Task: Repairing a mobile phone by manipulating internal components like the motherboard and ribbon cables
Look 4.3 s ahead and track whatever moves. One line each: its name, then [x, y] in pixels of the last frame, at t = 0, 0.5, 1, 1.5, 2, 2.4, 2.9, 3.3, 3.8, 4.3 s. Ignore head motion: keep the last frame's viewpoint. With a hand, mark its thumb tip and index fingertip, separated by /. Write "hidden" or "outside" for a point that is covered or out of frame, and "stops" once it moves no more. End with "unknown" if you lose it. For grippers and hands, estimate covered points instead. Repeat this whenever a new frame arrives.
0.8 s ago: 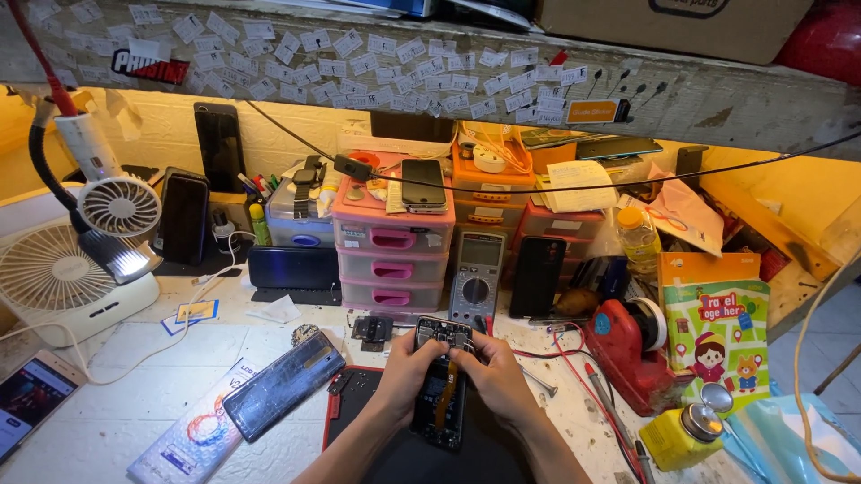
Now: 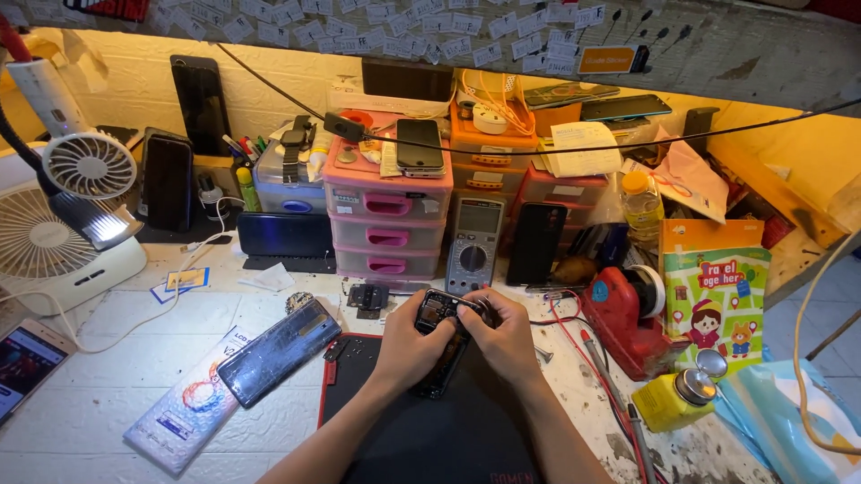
opened black phone with orange ribbon cable: [439, 344] [447, 346] [444, 347] [446, 345] [446, 345] [446, 346] [445, 348] [444, 350] [443, 354] [433, 363]
left hand: [450, 320]/[450, 316] [454, 323]/[457, 301] [456, 321]/[459, 304] [455, 320]/[457, 300] [456, 318]/[455, 298] [458, 319]/[460, 301] [454, 322]/[455, 303] [455, 323]/[457, 306] [454, 327]/[455, 314] [457, 341]/[454, 326]
right hand: [460, 309]/[456, 304] [464, 298]/[462, 299] [461, 298]/[460, 299] [466, 303]/[458, 297] [461, 300]/[455, 297] [460, 302]/[461, 303] [461, 305]/[462, 307] [462, 307]/[464, 310] [466, 316]/[467, 317] [463, 336]/[473, 342]

